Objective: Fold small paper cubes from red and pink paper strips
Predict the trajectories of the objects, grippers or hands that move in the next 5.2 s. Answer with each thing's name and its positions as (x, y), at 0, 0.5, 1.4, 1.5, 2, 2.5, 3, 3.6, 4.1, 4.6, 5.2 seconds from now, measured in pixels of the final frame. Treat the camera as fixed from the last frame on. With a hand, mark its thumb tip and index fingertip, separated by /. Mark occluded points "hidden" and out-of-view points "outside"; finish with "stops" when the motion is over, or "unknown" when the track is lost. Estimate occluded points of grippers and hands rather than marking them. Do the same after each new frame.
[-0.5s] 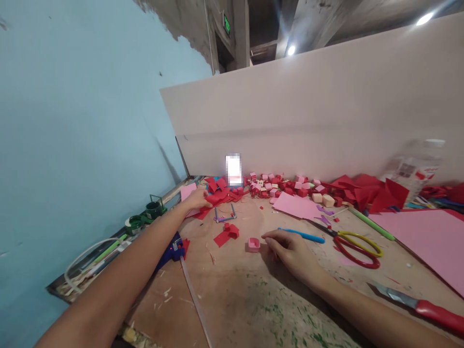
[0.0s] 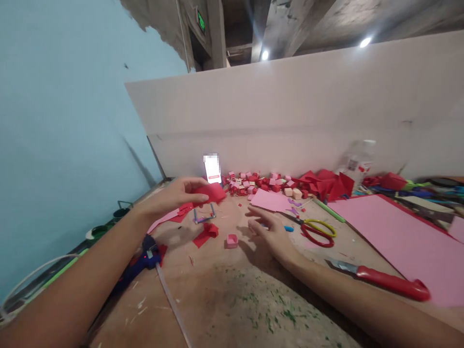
red paper strip: (210, 193) (254, 251) (253, 293) (255, 298) (255, 298) (255, 298) (255, 298) (255, 298) (255, 298) (255, 298) (262, 340)
red-handled utility knife: (377, 277) (377, 277) (364, 272) (368, 272) (303, 290) (279, 279) (282, 278) (279, 280) (281, 284) (374, 284) (382, 279)
left hand: (210, 198)/(211, 195) (231, 252)/(236, 241) (230, 314)/(262, 298) (239, 298)/(258, 275) (262, 318)/(261, 260) (263, 319)/(262, 262) (263, 322)/(260, 262) (264, 322)/(262, 265) (263, 323)/(262, 264) (269, 326)/(261, 256) (266, 319)/(266, 255)
right hand: (249, 219)/(246, 210) (272, 245)/(275, 251) (356, 273)/(358, 253) (363, 278)/(365, 266) (305, 287)/(303, 294) (277, 277)/(284, 301) (280, 277)/(283, 297) (279, 278)/(289, 305) (286, 285)/(291, 307) (377, 287)/(368, 281) outside/(274, 323)

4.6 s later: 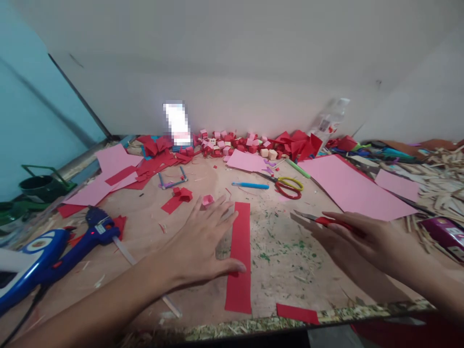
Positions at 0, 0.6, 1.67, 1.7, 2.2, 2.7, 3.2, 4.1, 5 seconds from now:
red paper strip: (240, 259) (244, 288) (240, 205) (241, 205) (240, 207) (241, 209) (241, 216) (243, 217) (246, 221)
left hand: (247, 272)/(238, 214) (244, 266)/(243, 213) (229, 207)/(227, 213) (229, 206)/(226, 212) (237, 226)/(234, 195) (229, 216)/(236, 207) (238, 222)/(241, 223) (238, 218)/(227, 240) (240, 223)/(238, 237)
right hand: (330, 225)/(322, 221) (275, 300)/(253, 270) (246, 216)/(239, 209) (248, 213)/(242, 210) (249, 207)/(246, 214) (246, 217)/(242, 214) (250, 210)/(247, 221) (249, 209)/(246, 227) (241, 224)/(248, 239)

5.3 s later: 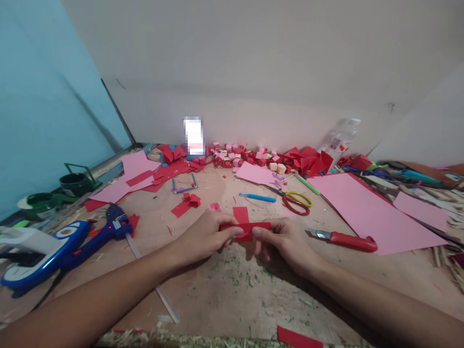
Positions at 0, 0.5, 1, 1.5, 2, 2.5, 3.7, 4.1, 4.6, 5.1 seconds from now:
red paper strip: (248, 229) (246, 221) (247, 220) (246, 223) (251, 218) (249, 218) (241, 206) (244, 210) (245, 213) (248, 216)
left hand: (242, 229)/(231, 245) (238, 224)/(233, 236) (237, 225)/(241, 226) (238, 224)/(242, 222) (239, 227)/(241, 225) (237, 222)/(239, 223) (232, 210)/(228, 215) (234, 212)/(230, 218) (241, 217)/(236, 208) (239, 216)/(240, 217)
right hand: (249, 227)/(255, 251) (252, 220)/(253, 241) (255, 218)/(250, 229) (252, 229)/(248, 219) (255, 217)/(255, 231) (255, 217)/(256, 232) (258, 221)/(270, 209) (255, 220)/(255, 221) (256, 225)/(254, 222) (255, 228)/(256, 199)

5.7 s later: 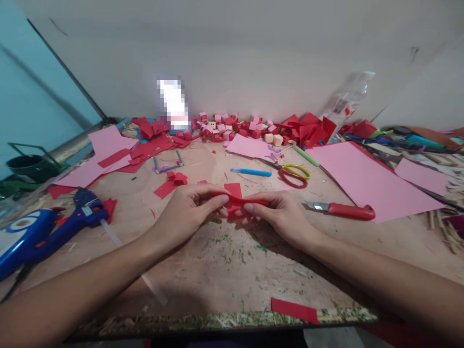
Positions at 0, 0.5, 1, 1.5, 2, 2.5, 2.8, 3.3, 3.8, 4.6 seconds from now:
left hand: (231, 200)/(233, 201) (232, 203)/(233, 207) (235, 208)/(237, 205) (234, 208)/(235, 211) (228, 199)/(228, 203) (229, 201)/(232, 197) (229, 196)/(229, 206) (229, 203)/(231, 204) (229, 203)/(231, 213) (232, 204)/(227, 225)
right hand: (241, 207)/(234, 208) (240, 206)/(235, 217) (239, 208)/(234, 217) (237, 208)/(237, 222) (245, 199)/(246, 211) (248, 201)/(238, 194) (247, 203)/(238, 195) (239, 204)/(238, 212) (239, 204)/(236, 213) (237, 205)/(234, 223)

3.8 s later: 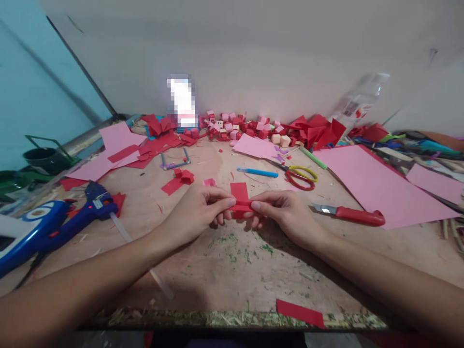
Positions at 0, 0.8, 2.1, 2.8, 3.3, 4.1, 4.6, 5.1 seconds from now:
left hand: (236, 202)/(238, 212) (240, 203)/(234, 224) (233, 206)/(232, 210) (227, 200)/(229, 195) (232, 202)/(234, 208) (237, 200)/(230, 215) (242, 210)/(239, 220) (240, 215)/(238, 227)
right hand: (247, 203)/(243, 212) (245, 203)/(241, 222) (244, 212)/(237, 211) (249, 206)/(244, 198) (251, 206)/(251, 203) (259, 197)/(261, 198) (254, 203)/(252, 196) (246, 211)/(242, 220)

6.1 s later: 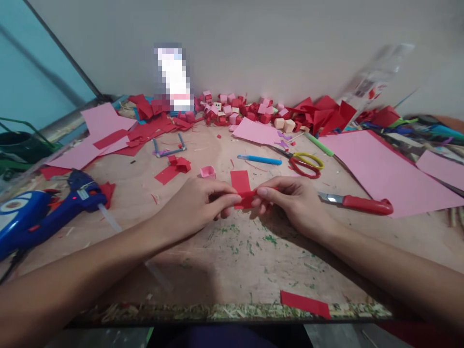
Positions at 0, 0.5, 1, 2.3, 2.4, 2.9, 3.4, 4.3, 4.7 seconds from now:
red paper strip: (246, 196) (242, 193) (252, 188) (248, 188) stops
left hand: (238, 197)/(233, 214) (240, 198)/(237, 208) (238, 194)/(240, 200) (238, 192)/(237, 194) (239, 192)/(237, 192) (239, 190)/(236, 191) (235, 191)/(236, 192) (239, 186)/(236, 183) (241, 191)/(243, 193)
right hand: (253, 190)/(253, 201) (254, 194)/(254, 198) (254, 196)/(251, 187) (259, 187)/(259, 192) (259, 186)/(259, 192) (259, 186)/(257, 191) (260, 185)/(255, 185) (256, 191)/(252, 184) (252, 192)/(249, 187)

